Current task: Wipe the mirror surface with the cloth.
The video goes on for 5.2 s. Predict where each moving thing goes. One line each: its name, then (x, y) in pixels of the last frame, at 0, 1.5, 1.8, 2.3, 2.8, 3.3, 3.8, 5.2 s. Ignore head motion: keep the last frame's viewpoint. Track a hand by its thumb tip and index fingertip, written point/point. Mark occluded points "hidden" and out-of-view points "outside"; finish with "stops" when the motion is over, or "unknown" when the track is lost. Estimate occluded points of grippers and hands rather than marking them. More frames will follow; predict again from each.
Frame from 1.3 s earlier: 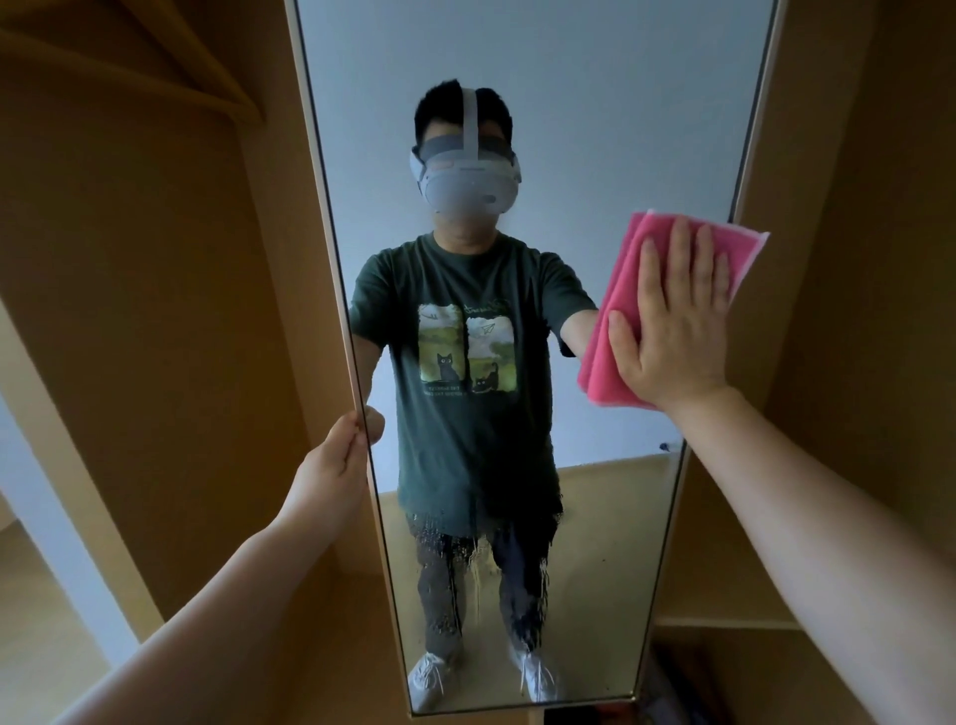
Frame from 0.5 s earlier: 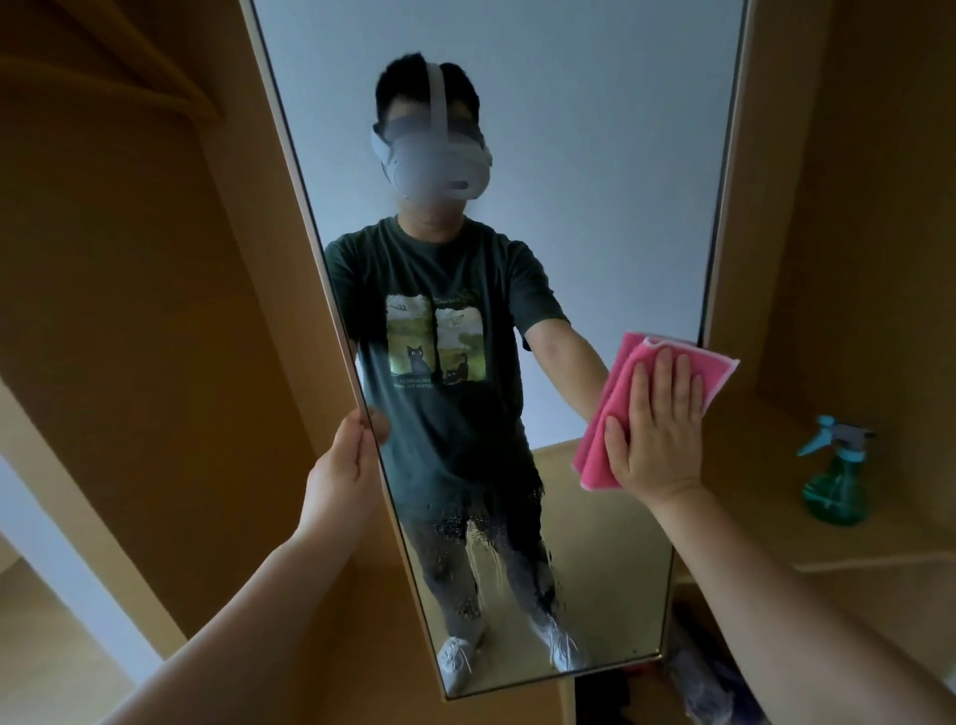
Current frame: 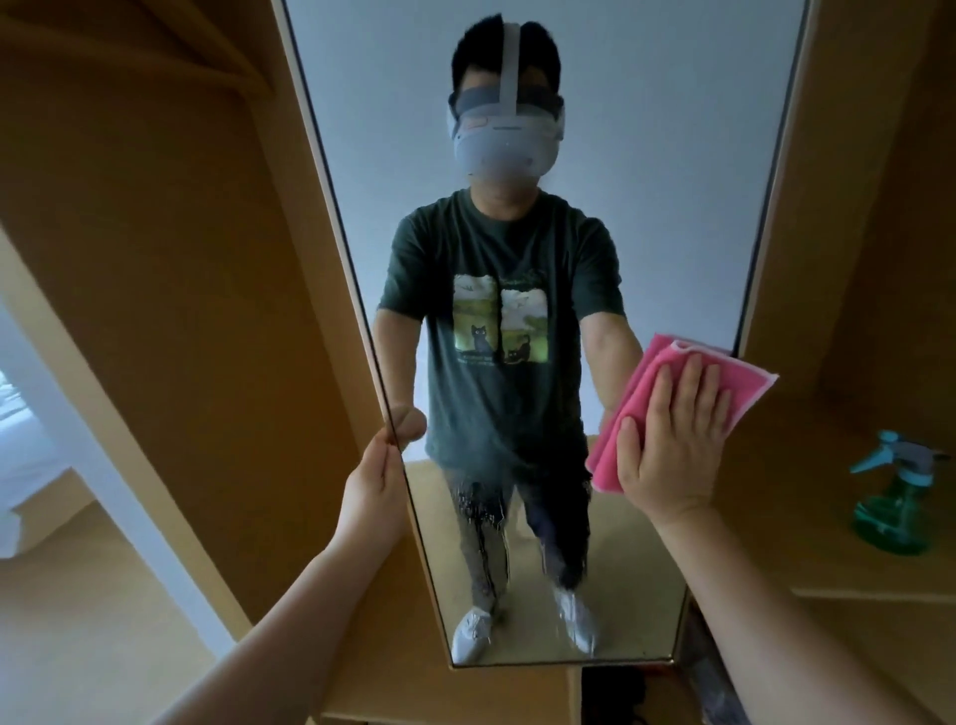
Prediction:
pink cleaning cloth: (674, 414) (674, 430) (674, 462) (663, 535) (658, 547) (626, 474) (614, 480) (567, 511)
left hand: (391, 448)/(407, 422) (403, 508)/(419, 513) (403, 514)/(419, 510) (403, 516)/(420, 512) (404, 516)/(421, 508) (401, 518)/(406, 488) stops
right hand: (634, 410)/(675, 356) (631, 428)/(661, 367) (631, 461)/(656, 405) (624, 528)/(644, 480) (622, 537)/(638, 490) (588, 477)/(595, 417) (575, 485)/(580, 432) (534, 518)/(529, 465)

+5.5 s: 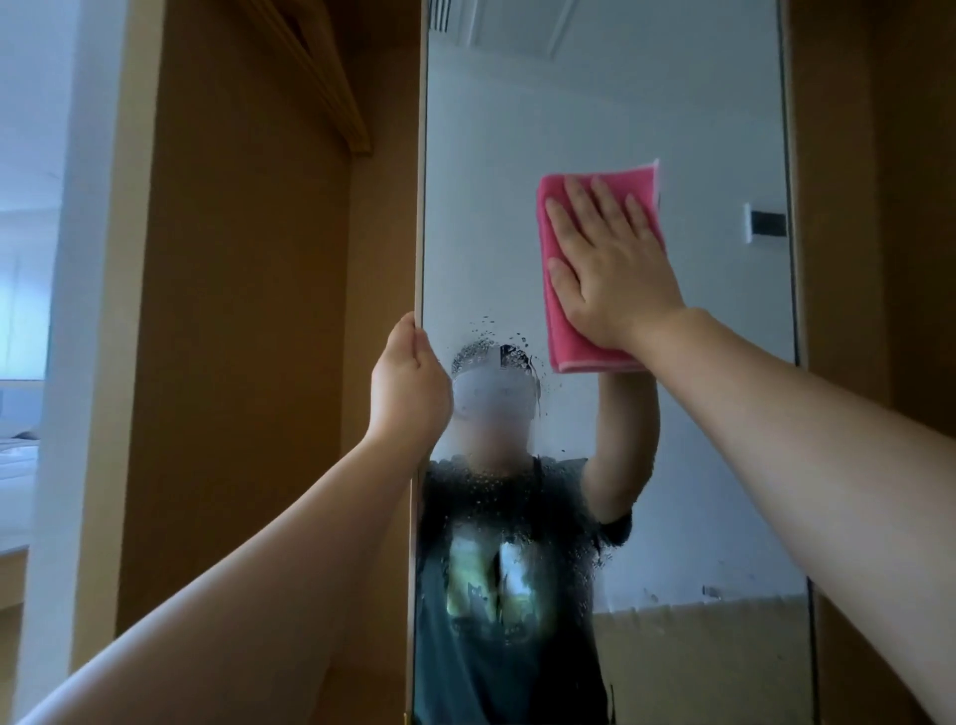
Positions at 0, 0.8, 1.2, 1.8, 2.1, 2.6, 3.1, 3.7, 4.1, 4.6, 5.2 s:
pink cleaning cloth: (600, 269) (567, 383) (552, 464) (518, 310) (489, 279) (480, 355) (475, 490) (477, 484) (478, 541) (479, 643) (564, 577)
left hand: (413, 325)/(416, 316) (411, 325)/(422, 321) (411, 326)/(428, 330) (412, 386)/(442, 415) (409, 412)/(437, 407) (404, 425)/(442, 423) (406, 435)/(437, 422) (397, 583)/(431, 574) (394, 587)/(427, 571) (390, 583)/(428, 573) (402, 565)/(434, 588)
right hand: (554, 260)/(557, 200) (515, 378)/(518, 314) (502, 460)/(499, 392) (466, 301)/(468, 239) (435, 266)/(440, 208) (424, 345)/(434, 283) (411, 483)/(428, 410) (416, 472)/(430, 405) (416, 529)/(432, 459) (418, 638)/(430, 560) (510, 557)/(517, 488)

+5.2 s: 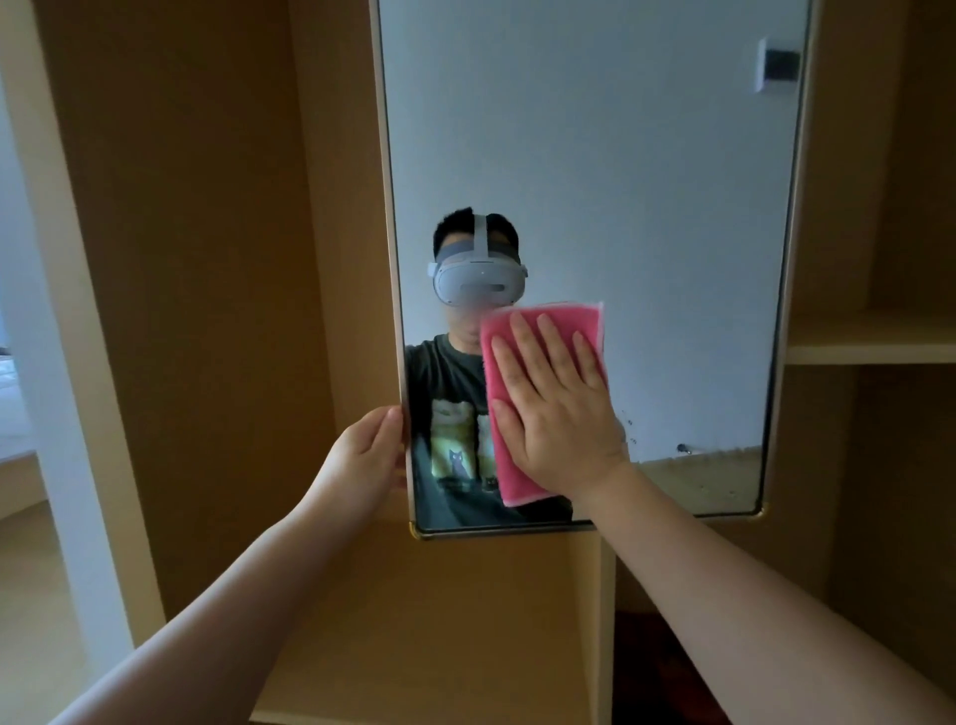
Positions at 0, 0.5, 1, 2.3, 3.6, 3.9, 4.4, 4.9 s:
pink cleaning cloth: (547, 404) (573, 435) (590, 463) (723, 448) (470, 413) (454, 243) outside outside
left hand: (395, 406)/(426, 424) (395, 404)/(414, 436) (394, 404)/(415, 441) (394, 406)/(413, 440) (384, 383)/(415, 385) (344, 200)/(370, 199) outside outside
right hand: (496, 392)/(500, 328) (521, 427)/(533, 362) (546, 457)/(551, 395) (671, 431)/(689, 369) (431, 412)/(437, 386) (420, 177)/(421, 203) outside outside

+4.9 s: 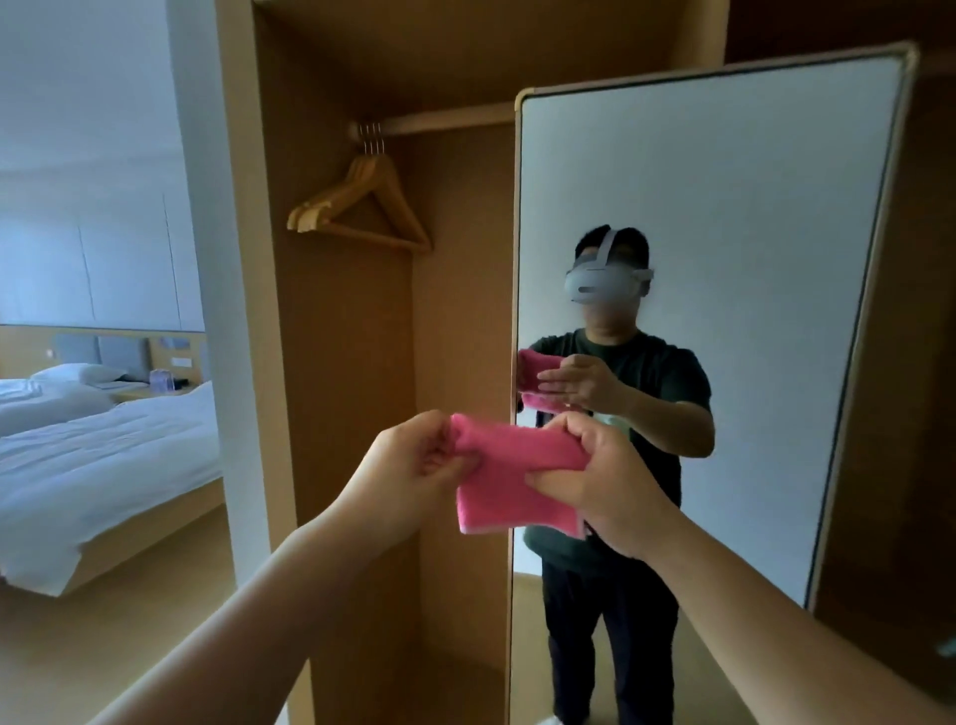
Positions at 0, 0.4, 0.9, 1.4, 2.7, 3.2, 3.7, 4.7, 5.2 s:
pink cleaning cloth: (515, 475) (530, 399) (598, 181) (580, 55) (671, 87) (734, 77) (796, 76) (874, 71) (902, 113)
left hand: (476, 453)/(475, 446) (498, 362)/(505, 344) (535, 179)/(524, 165) (510, 217)/(507, 203) unknown
right hand: (524, 476)/(531, 458) (513, 403)/(520, 350) (601, 162)/(574, 137) (557, 39)/(550, 40) (672, 82)/(665, 106) (743, 76)/(724, 99) (810, 85)/(784, 89) (884, 90)/(872, 74) (894, 117)/(895, 97)

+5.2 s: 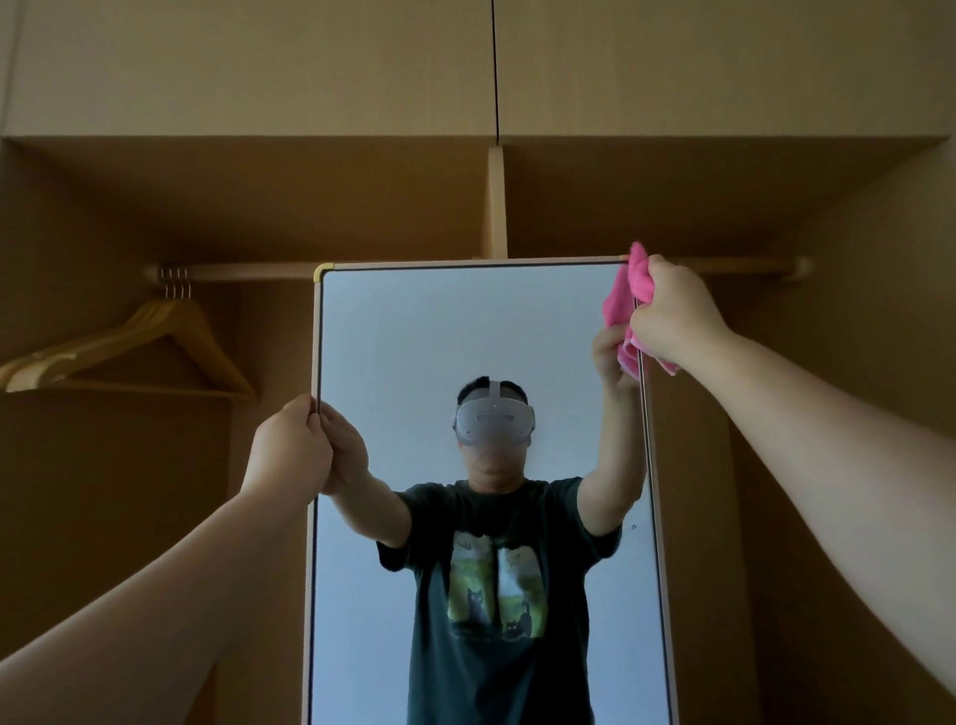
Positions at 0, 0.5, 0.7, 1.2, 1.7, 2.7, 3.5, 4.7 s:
pink cleaning cloth: (644, 302) (647, 350) (648, 366) (651, 414) (655, 458) (672, 575) (683, 674) outside
right hand: (639, 304)/(636, 289) (644, 373)/(641, 311) (646, 387)/(639, 328) (651, 455)/(632, 390) (655, 498)/(635, 446) (647, 600)/(651, 528) (663, 688)/(667, 601) outside

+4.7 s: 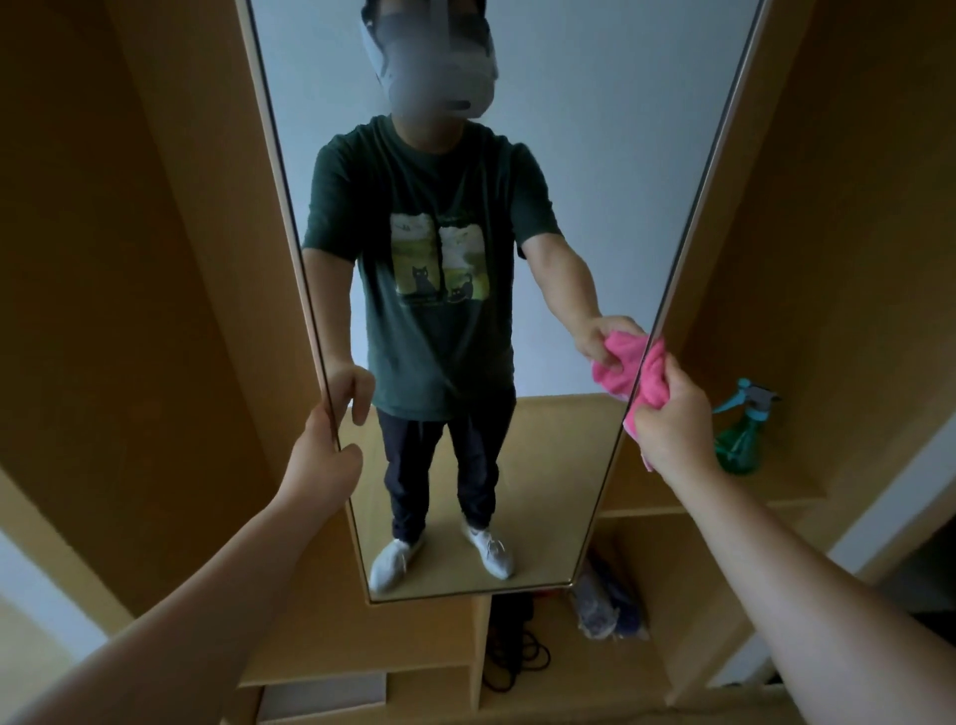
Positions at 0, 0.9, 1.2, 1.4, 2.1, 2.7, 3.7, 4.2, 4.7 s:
pink cleaning cloth: (650, 389) (633, 435) (625, 457) (621, 466) (611, 512) (603, 542) (589, 595) (551, 553) (422, 414)
left hand: (346, 454)/(342, 391) (353, 498)/(336, 443) (354, 516)/(339, 460) (355, 533)/(345, 476) (359, 571)/(356, 510) (357, 598)/(350, 514) (345, 604)/(344, 542) (377, 549)/(399, 531) (403, 398)/(405, 384)
right hand: (636, 408)/(652, 345) (623, 456)/(628, 396) (611, 474)/(622, 419) (612, 481)/(620, 429) (605, 521)/(599, 489) (596, 551)/(597, 509) (591, 590)/(585, 563) (553, 555)/(537, 523) (414, 398)/(411, 368)

